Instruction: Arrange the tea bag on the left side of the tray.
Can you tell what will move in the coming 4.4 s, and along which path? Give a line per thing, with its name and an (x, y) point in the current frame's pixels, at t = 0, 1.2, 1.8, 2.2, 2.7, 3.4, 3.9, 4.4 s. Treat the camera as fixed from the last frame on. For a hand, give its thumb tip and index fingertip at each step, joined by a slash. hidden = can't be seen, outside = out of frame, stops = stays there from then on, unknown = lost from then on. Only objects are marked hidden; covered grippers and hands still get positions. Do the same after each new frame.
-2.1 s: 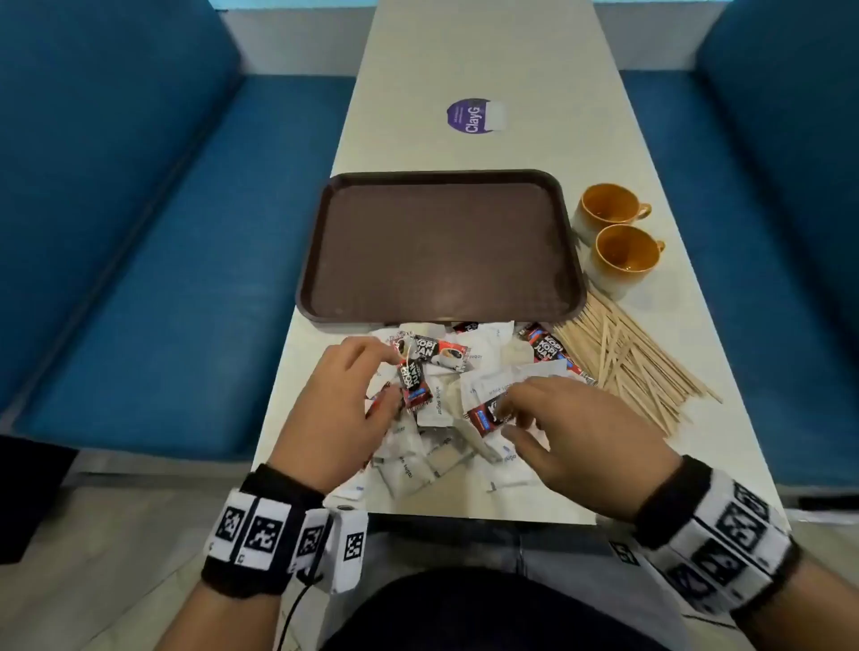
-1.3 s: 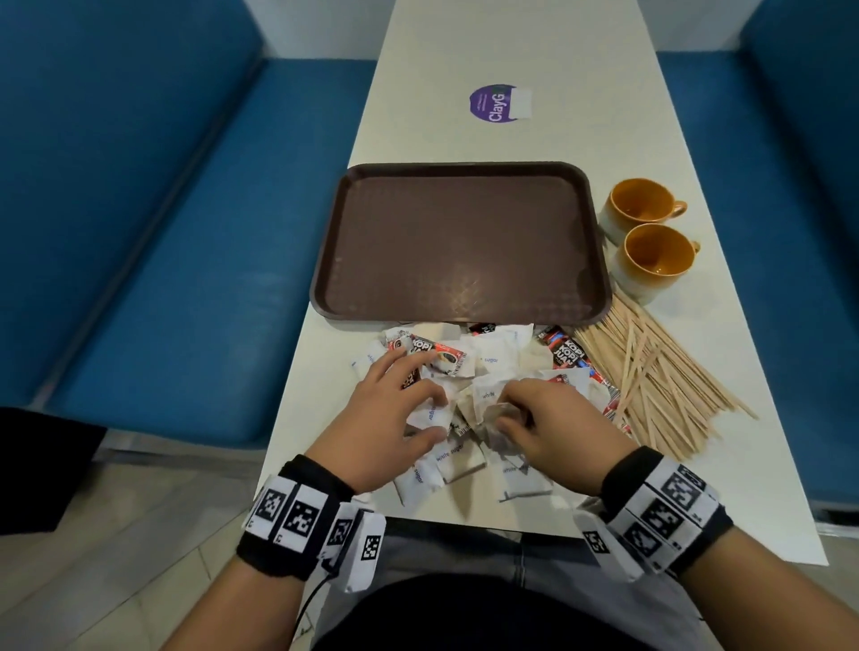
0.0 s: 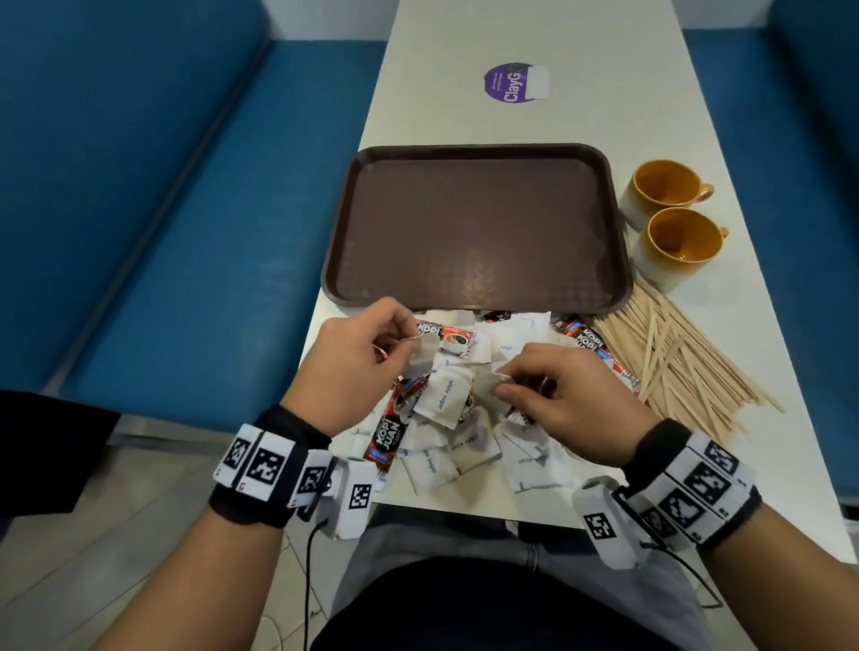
bunch of white tea bags: (490, 389) (517, 347) (605, 324) (605, 330) (553, 338) (501, 344) (492, 330) (366, 340)
left hand: (412, 344)/(411, 341) (457, 342)/(456, 342) (549, 324)/(555, 320) (563, 333)/(556, 328) (535, 307)/(532, 308) (493, 309)/(493, 314) (495, 351)/(494, 325) (367, 352)/(359, 363)
right hand: (499, 388)/(494, 390) (527, 349)/(525, 345) (619, 323)/(613, 318) (614, 326)/(609, 323) (561, 344)/(564, 330) (512, 349)/(515, 318) (503, 343)/(503, 340) (483, 315)/(481, 310)

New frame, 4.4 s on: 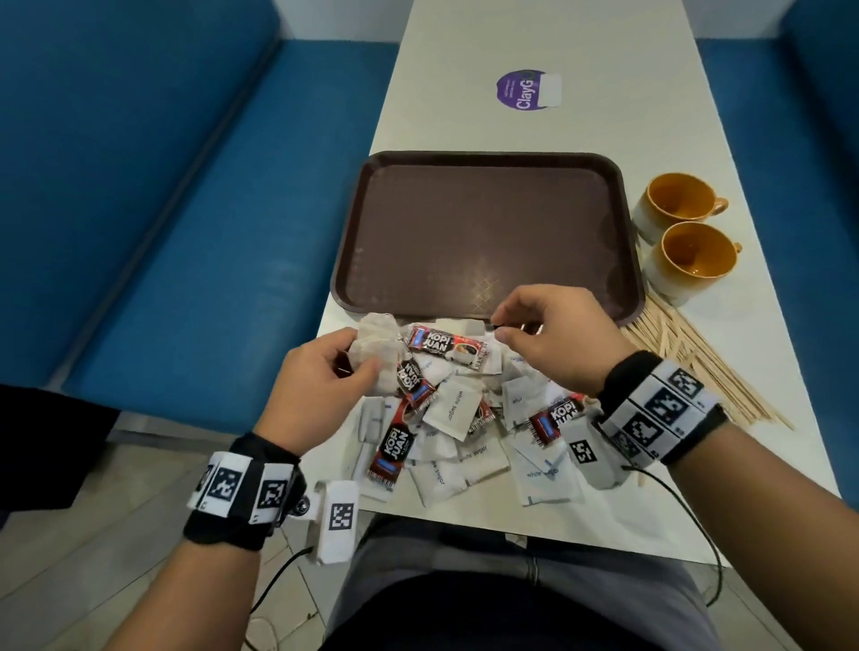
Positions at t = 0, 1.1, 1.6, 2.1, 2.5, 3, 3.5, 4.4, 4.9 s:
white tea bag: hidden (450, 334) (450, 335) (451, 336) (451, 337) (456, 339) (436, 264) (393, 151) (378, 169)
bunch of white tea bags: (377, 349) (410, 360) (436, 337) (413, 345) (393, 378) (394, 363) (406, 310) (346, 252) (344, 261)
left hand: (378, 361)/(370, 372) (408, 366)/(396, 379) (436, 338)/(445, 328) (411, 349)/(422, 340) (390, 389)/(403, 377) (392, 375)/(397, 386) (406, 318)/(417, 299) (348, 249)/(358, 250) (345, 264)/(352, 264)
right hand: (496, 327)/(494, 322) (501, 366)/(509, 351) (465, 367)/(470, 364) (436, 358)/(457, 351) (448, 328)/(458, 316) (466, 336)/(462, 329) (430, 283)/(442, 260) (394, 142)/(398, 143) (384, 152)/(386, 159)

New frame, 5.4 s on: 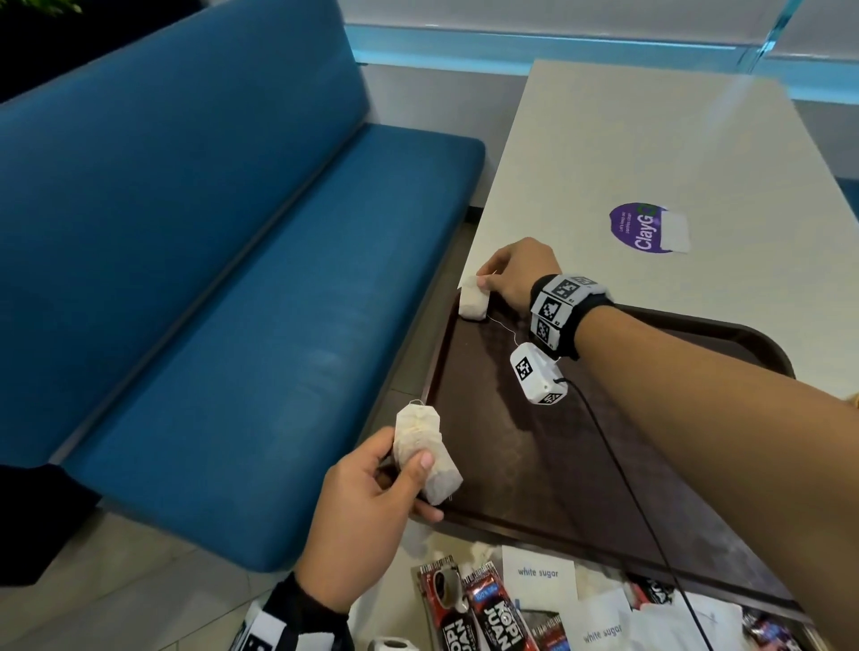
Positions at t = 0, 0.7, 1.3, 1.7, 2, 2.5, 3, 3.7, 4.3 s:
white tea bag: hidden (455, 457) (484, 387) (459, 325) (467, 318) (470, 313) (465, 319) stops
white tea bag: hidden hidden (415, 440) (422, 453) (417, 446) (423, 448) (434, 433) (482, 330) (465, 325)
left hand: (427, 453)/(434, 454) (453, 451)/(450, 433) (425, 442)/(426, 435) (429, 456)/(432, 442) (414, 454)/(418, 432) (416, 461)/(423, 433) (418, 462)/(424, 427) (399, 446)/(408, 427) (396, 445)/(405, 428)
right hand: (482, 280)/(481, 279) (431, 426)/(450, 399) (485, 369)/(479, 357) (467, 302)/(464, 293) (469, 298)/(469, 294) (473, 291)/(484, 284) (441, 399)/(450, 388) (479, 326)/(483, 323) (476, 302)/(470, 307)

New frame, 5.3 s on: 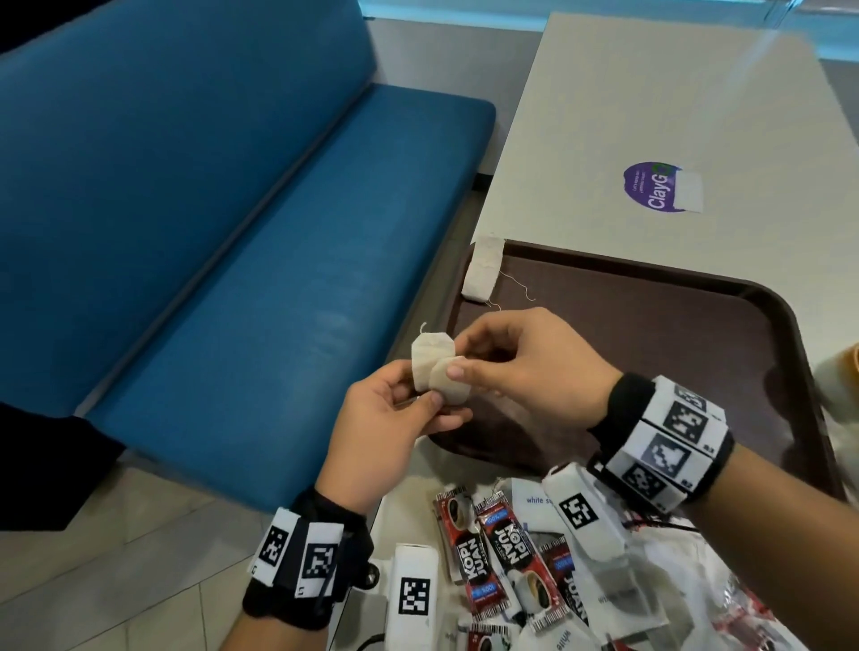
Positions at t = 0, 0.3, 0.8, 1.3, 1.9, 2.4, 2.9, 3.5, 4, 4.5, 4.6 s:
white tea bag: (450, 380) (465, 374) (474, 327) (475, 297) stops
white tea bag: (431, 356) (431, 358) (427, 368) (418, 370) (422, 370) (467, 374) (466, 325) (472, 314) stops
pile of sugar and coffee sachets: (577, 570) (577, 570) (577, 570) (577, 570) (577, 570) (577, 570) (577, 570) (577, 570) (577, 570) (615, 627) (615, 616)
left hand: (436, 396)/(444, 368) (432, 373)/(447, 375) (424, 382)/(435, 387) (413, 382)/(426, 384) (425, 383)/(425, 375) (458, 393)/(447, 382) (455, 430)/(442, 368) (451, 431)/(438, 368) (450, 444)/(468, 429) outside outside
right hand: (449, 370)/(454, 359) (464, 347)/(470, 344) (476, 305)/(484, 308) (480, 278)/(486, 280) (476, 283)/(483, 288) (471, 359)/(468, 360) (476, 309)/(468, 310) (480, 301)/(486, 291) (533, 413)/(540, 413) outside outside

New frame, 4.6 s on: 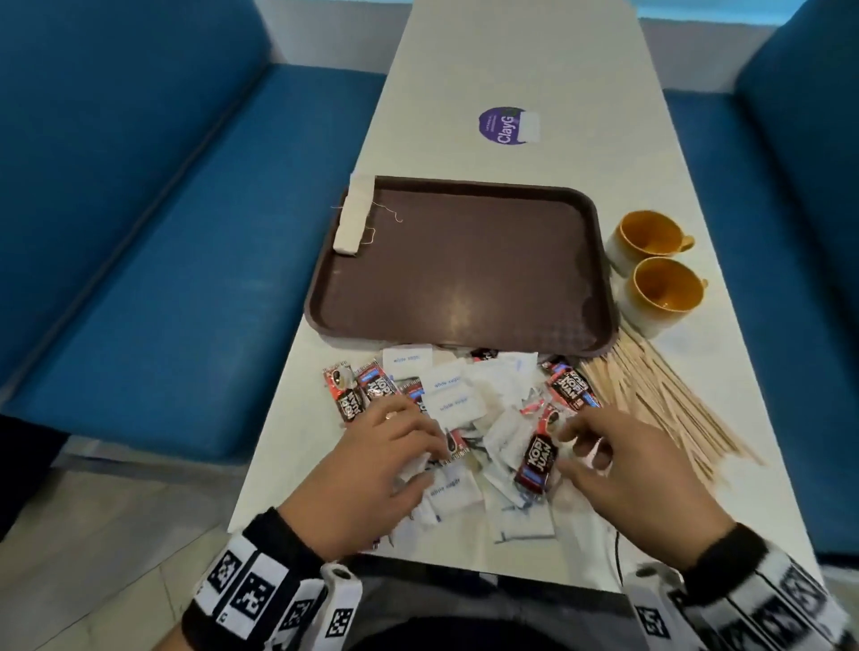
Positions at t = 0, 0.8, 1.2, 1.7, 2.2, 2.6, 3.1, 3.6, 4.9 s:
bunch of greyish tea bags: hidden (586, 482) (586, 482) (586, 482) (586, 482) (586, 482) (586, 482) (563, 477) (541, 427)
bunch of wooden stirrers: (662, 393) (662, 393) (663, 412) (665, 406) (651, 390) (648, 380) (683, 397) stops
pile of sugar and coffee sachets: (463, 430) (465, 423) (462, 430) (466, 431) (487, 436) (484, 433) (505, 435) (497, 435) (573, 495)
left hand: (433, 477)/(451, 460) (526, 513)/(546, 484) (616, 565)/(653, 512) (653, 545)/(668, 471) (612, 523)/(635, 451) (611, 514)/(627, 444) (535, 485)/(548, 434) (528, 511)/(534, 484) (549, 421)/(558, 413)
right hand: (560, 465)/(560, 449) (644, 435)/(648, 417) (667, 481)/(671, 475) (673, 481)/(728, 400) (667, 451)/(724, 386) (668, 432)/(706, 375) (712, 463)/(718, 431) (606, 493)/(605, 442) (633, 430)/(612, 423)

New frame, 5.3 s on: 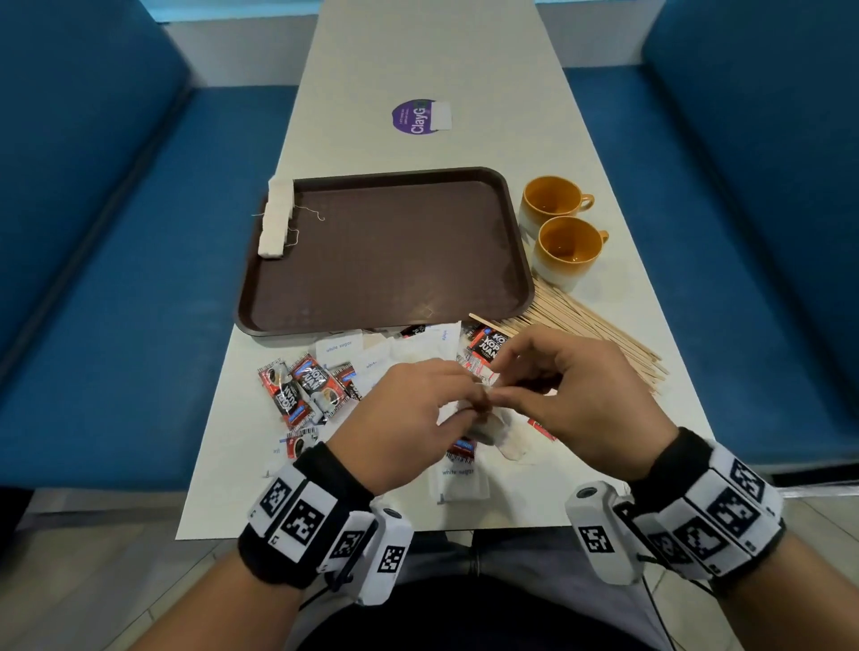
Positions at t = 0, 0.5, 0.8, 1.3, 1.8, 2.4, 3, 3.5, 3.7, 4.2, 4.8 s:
bunch of greyish tea bags: (472, 413) (421, 395) (371, 349) (442, 391) (418, 381) (376, 404) (351, 374) (377, 369) (368, 371) (364, 453) (368, 439)
pile of sugar and coffee sachets: (383, 389) (383, 389) (383, 389) (383, 389) (383, 389) (378, 412) (377, 424) (377, 424) (377, 424) (396, 399) (400, 397)
left hand: (472, 413)/(486, 409) (415, 383)/(424, 380) (356, 336)/(365, 336) (430, 377)/(437, 376) (424, 376)/(430, 367) (377, 411)/(386, 414) (348, 368)/(363, 373) (356, 349)/(386, 352) (391, 383)/(390, 368) (364, 466)/(376, 469) (378, 448)/(385, 445)
right hand: (488, 397)/(493, 373) (502, 439)/(537, 432) (514, 427)/(534, 428) (452, 405)/(451, 377) (422, 382)/(435, 348) (405, 378)/(406, 351) (422, 352)/(423, 347) (385, 369)/(391, 355) (377, 371)/(405, 359) (441, 454)/(422, 436) (436, 442)/(454, 417)

